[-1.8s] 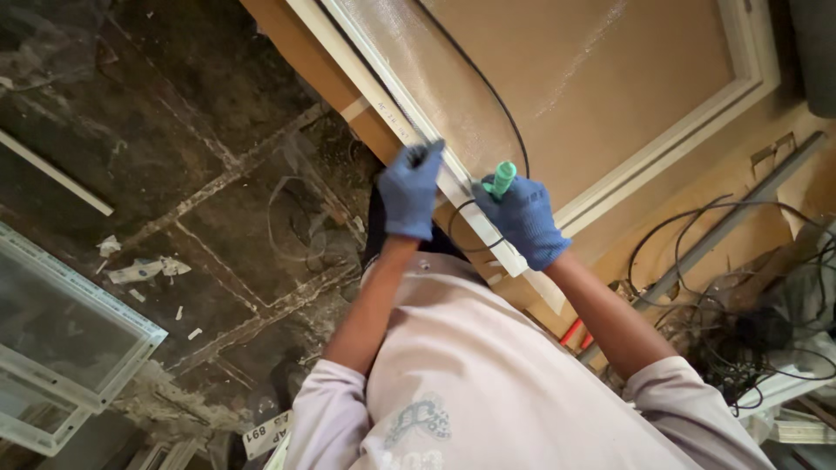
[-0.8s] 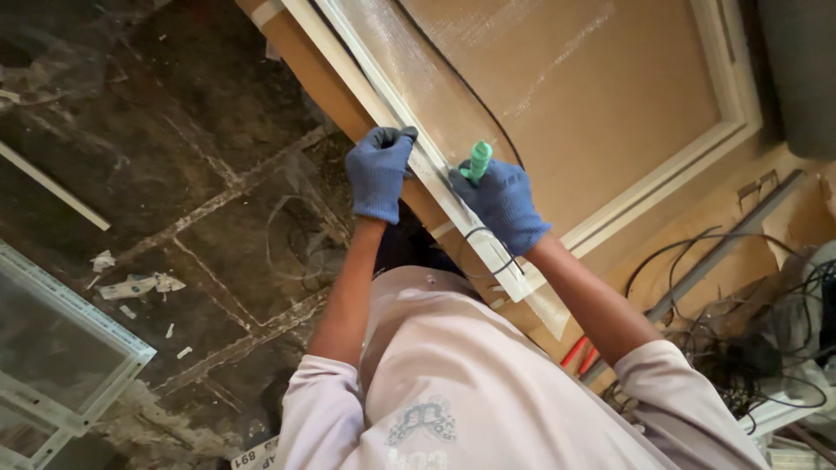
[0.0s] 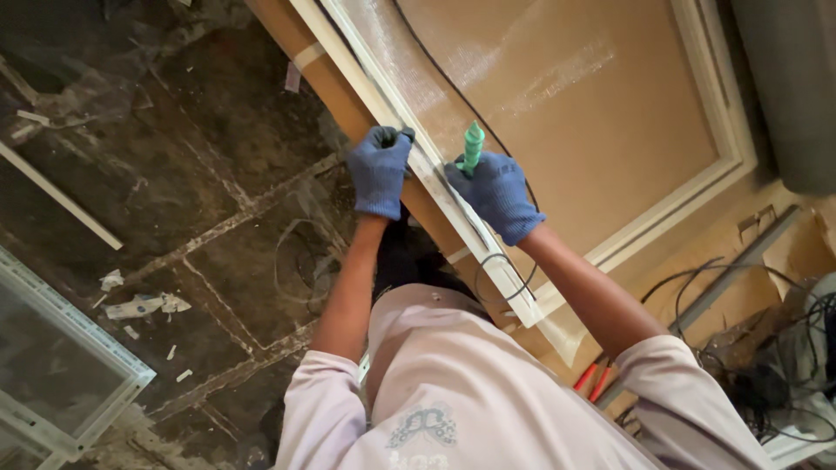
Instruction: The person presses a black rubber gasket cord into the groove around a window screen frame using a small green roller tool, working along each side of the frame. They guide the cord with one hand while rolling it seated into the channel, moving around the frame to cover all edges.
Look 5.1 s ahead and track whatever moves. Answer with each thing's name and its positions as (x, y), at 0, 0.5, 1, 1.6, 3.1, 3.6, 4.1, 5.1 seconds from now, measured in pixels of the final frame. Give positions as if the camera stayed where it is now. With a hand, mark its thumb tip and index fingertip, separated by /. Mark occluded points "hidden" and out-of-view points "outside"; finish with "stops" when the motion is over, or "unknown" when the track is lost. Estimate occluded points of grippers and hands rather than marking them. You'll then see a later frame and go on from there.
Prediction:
green spline roller tool: (472, 150) (443, 113) (406, 58) outside outside outside outside outside
left hand: (406, 128)/(402, 142) (378, 88)/(373, 103) (339, 33)/(338, 56) outside/(337, 15) outside outside outside (468, 9)/(441, 20)
right hand: (446, 167)/(458, 171) (420, 137)/(438, 141) (385, 87)/(405, 93) (375, 25)/(404, 38) outside outside outside outside

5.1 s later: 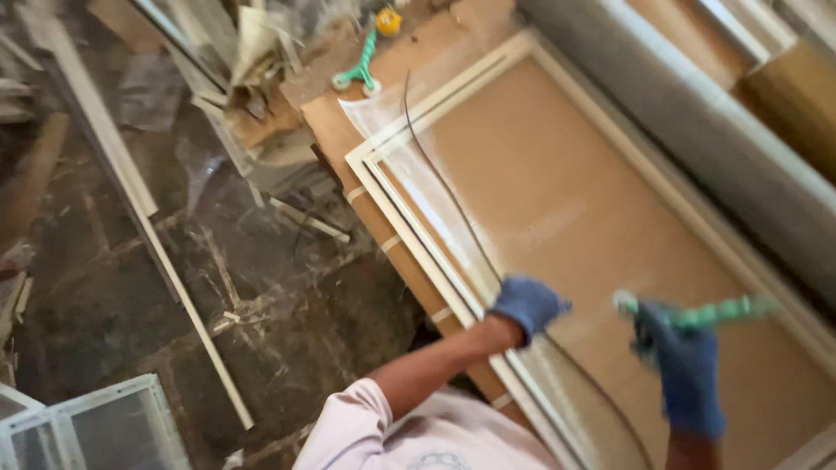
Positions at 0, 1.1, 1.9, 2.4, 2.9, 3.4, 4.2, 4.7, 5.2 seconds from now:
green spline roller tool: (686, 316) outside outside outside outside outside outside outside outside
black rubber gasket cord: (549, 339) (549, 339) (549, 339) (549, 339) (549, 339) (506, 297) (521, 275) (605, 398) (620, 412)
left hand: (568, 308)/(547, 309) outside (633, 386)/(582, 387) (573, 304)/(545, 296) (531, 278)/(526, 278) (523, 235)/(518, 239) (496, 176)/(475, 160) (655, 468)/(613, 455) outside
right hand: (644, 312)/(639, 317) (761, 429)/(751, 423) outside outside outside outside/(717, 466) outside outside outside

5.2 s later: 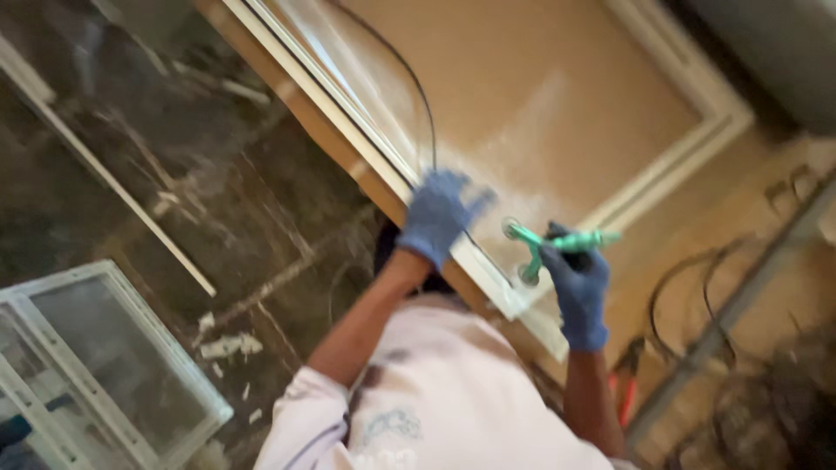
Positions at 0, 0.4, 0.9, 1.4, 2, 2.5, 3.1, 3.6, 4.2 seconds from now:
green spline roller tool: (553, 244) (537, 222) (510, 212) (536, 231) (531, 234) (521, 236) (518, 246) (517, 286) (529, 309)
black rubber gasket cord: (425, 104) (377, 42) (377, 42) (385, 59) (397, 58) (389, 41) (395, 58) (419, 128) (402, 158)
left hand: (490, 205)/(480, 192) (501, 223)/(499, 199) (496, 214)/(485, 196) (463, 150)/(431, 151) (453, 163)/(432, 157) (415, 146)/(403, 146) (411, 147)/(400, 142) (423, 148)/(407, 145) (414, 156)/(404, 158)
right hand: (547, 249)/(554, 230) (526, 229)/(536, 205) (542, 231)/(603, 212) (529, 246)/(549, 220) (527, 248)/(524, 233) (514, 248)/(515, 231) (512, 257)/(512, 243) (511, 294)/(518, 283) (527, 321)/(536, 309)

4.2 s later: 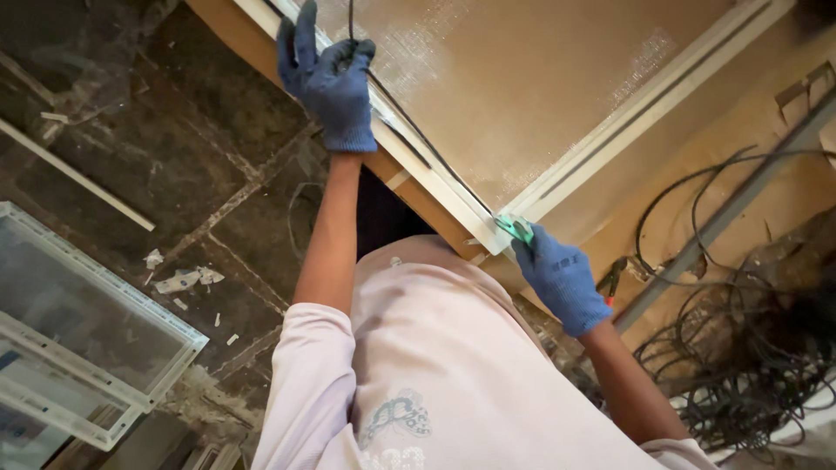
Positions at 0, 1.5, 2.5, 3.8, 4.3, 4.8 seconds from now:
green spline roller tool: (517, 231) (456, 168) (493, 212) (443, 163) (418, 134) (501, 224)
black rubber gasket cord: (354, 46) (344, 30) (342, 42) outside outside outside
left hand: (369, 43)/(356, 47) (361, 39)/(349, 46) (360, 42)/(347, 46) outside stops
right hand: (515, 245)/(525, 230) (451, 178)/(471, 177) (488, 222)/(506, 223) (445, 175)/(461, 177) (422, 155)/(439, 158) (500, 233)/(517, 237)

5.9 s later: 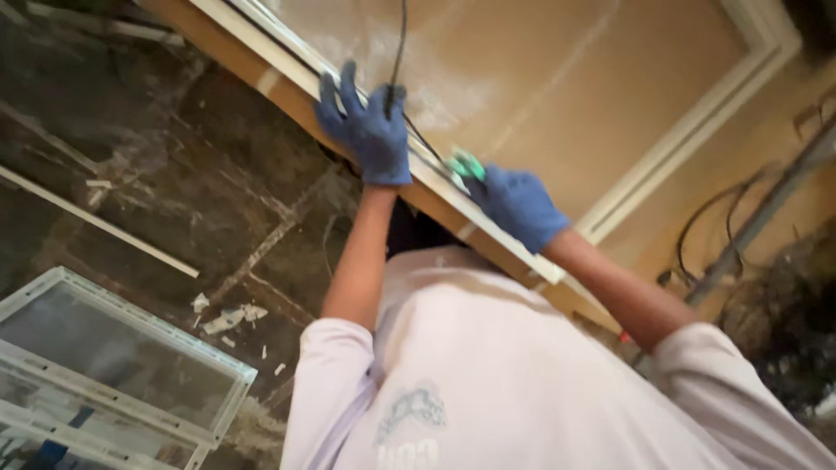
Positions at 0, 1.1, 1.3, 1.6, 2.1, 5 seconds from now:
green spline roller tool: (469, 168) (479, 184) (449, 164) (482, 181) stops
black rubber gasket cord: (392, 89) (350, 63) (348, 68) (334, 58) (270, 4) (281, 1)
left hand: (399, 89)/(386, 89) (358, 62)/(342, 63) (357, 63)/(343, 62) (350, 51)/(334, 56) outside unknown
right hand: (483, 202)/(489, 195) (471, 190)/(488, 190) (458, 184)/(474, 185) (483, 196)/(501, 199) stops

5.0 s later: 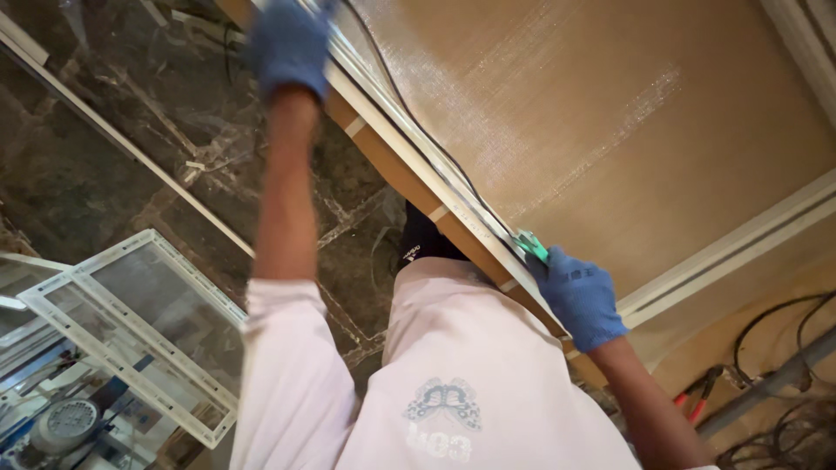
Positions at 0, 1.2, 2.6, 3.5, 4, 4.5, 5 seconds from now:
green spline roller tool: (533, 248) (515, 236) (495, 218) (498, 216) (498, 214) (497, 213) (460, 170)
black rubber gasket cord: (376, 59) (428, 126) (420, 116) (421, 104) (405, 76) (352, 45) (352, 52)
right hand: (531, 257)/(552, 268) (521, 250)/(535, 254) (494, 223)/(508, 220) (494, 224)/(513, 228) (496, 222)/(513, 225) (497, 222)/(513, 228) (459, 186)/(478, 187)

